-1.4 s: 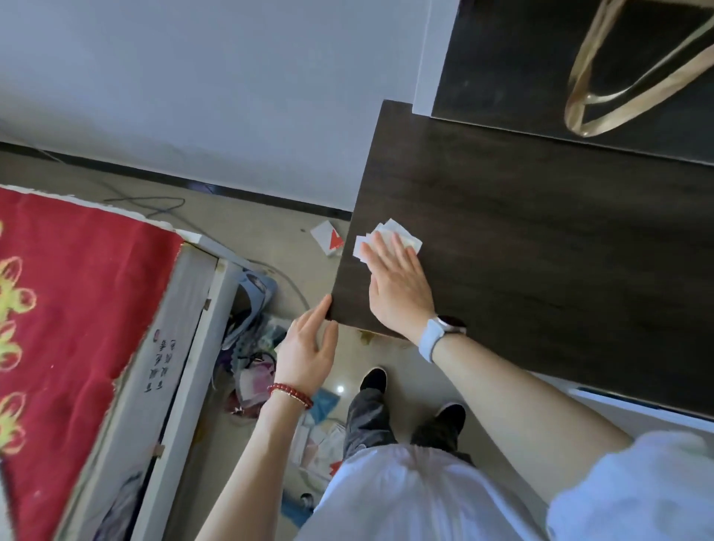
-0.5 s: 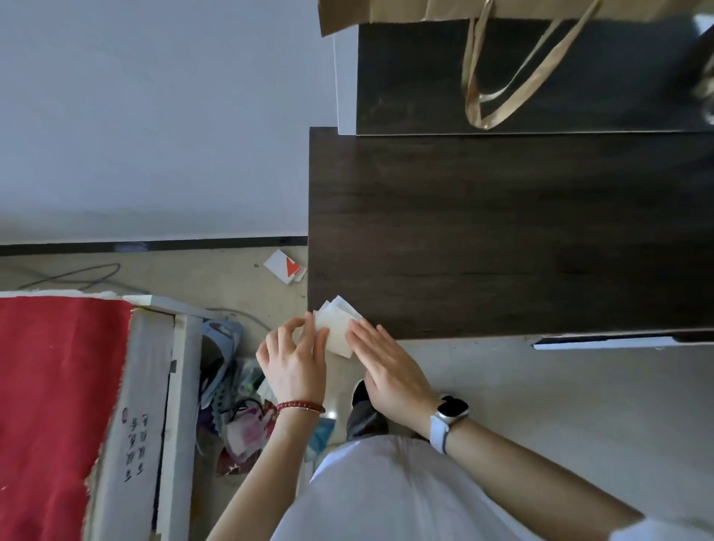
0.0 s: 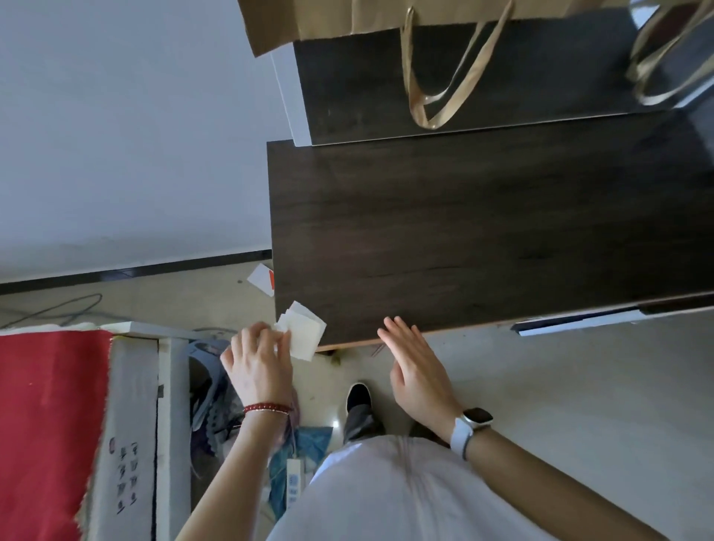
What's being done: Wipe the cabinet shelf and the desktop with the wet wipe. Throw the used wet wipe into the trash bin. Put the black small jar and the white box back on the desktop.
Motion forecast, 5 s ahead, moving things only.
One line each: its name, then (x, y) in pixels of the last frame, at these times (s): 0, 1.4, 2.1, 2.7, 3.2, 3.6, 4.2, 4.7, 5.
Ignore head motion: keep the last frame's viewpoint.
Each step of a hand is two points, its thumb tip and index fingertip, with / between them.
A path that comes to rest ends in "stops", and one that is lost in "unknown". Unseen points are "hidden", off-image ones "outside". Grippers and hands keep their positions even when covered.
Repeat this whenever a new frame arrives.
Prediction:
white wet wipe: (301, 330) outside outside outside outside hidden hidden hidden hidden
left hand: (284, 333)/(278, 345) outside outside outside outside outside outside outside outside
right hand: (399, 357)/(380, 329) outside outside outside outside outside outside outside outside

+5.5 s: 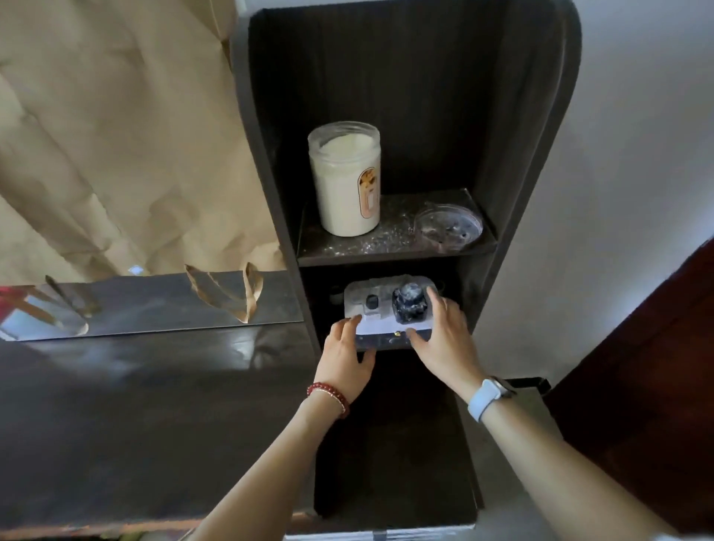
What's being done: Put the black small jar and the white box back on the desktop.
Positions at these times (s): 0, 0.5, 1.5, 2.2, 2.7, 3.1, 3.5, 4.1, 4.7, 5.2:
small black glass jar: (409, 302) (406, 303) (263, 353) (289, 330) stops
small clear bottle with black cap: (371, 307) (371, 310) (185, 376) (109, 379) outside outside outside stops
left hand: (371, 348)/(357, 313) (372, 315)/(364, 294) (191, 384)/(187, 366) (118, 387)/(112, 370) outside outside outside (144, 351)/(158, 341) (367, 329)/(372, 308) (388, 341)/(378, 310)
right hand: (408, 328)/(430, 284) (395, 321)/(409, 279) (254, 367)/(266, 341) (209, 367)/(208, 337) (13, 313)/(4, 283) (24, 305)/(16, 273) (32, 307)/(9, 272) (184, 354)/(197, 344) (416, 339)/(422, 322) (413, 332)/(432, 339)

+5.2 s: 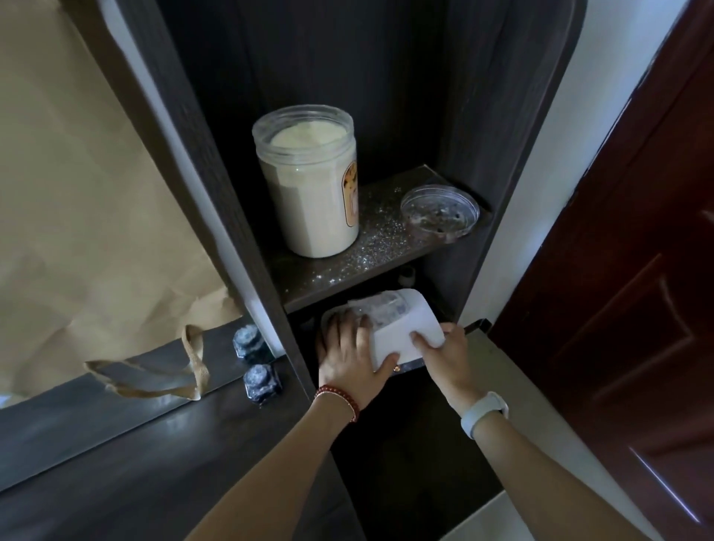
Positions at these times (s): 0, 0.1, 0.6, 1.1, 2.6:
white lidded box: (385, 330) (388, 345) (463, 428) (496, 478) outside
small clear plastic case: (369, 311) (384, 332) (426, 414) (423, 436) (341, 492)
left hand: (397, 353)/(364, 322) (397, 370)/(375, 348) (415, 447)/(412, 415) (410, 455)/(400, 414) outside
right hand: (411, 332)/(430, 331) (418, 345)/(430, 347) (496, 434)/(510, 422) (530, 482)/(547, 470) outside

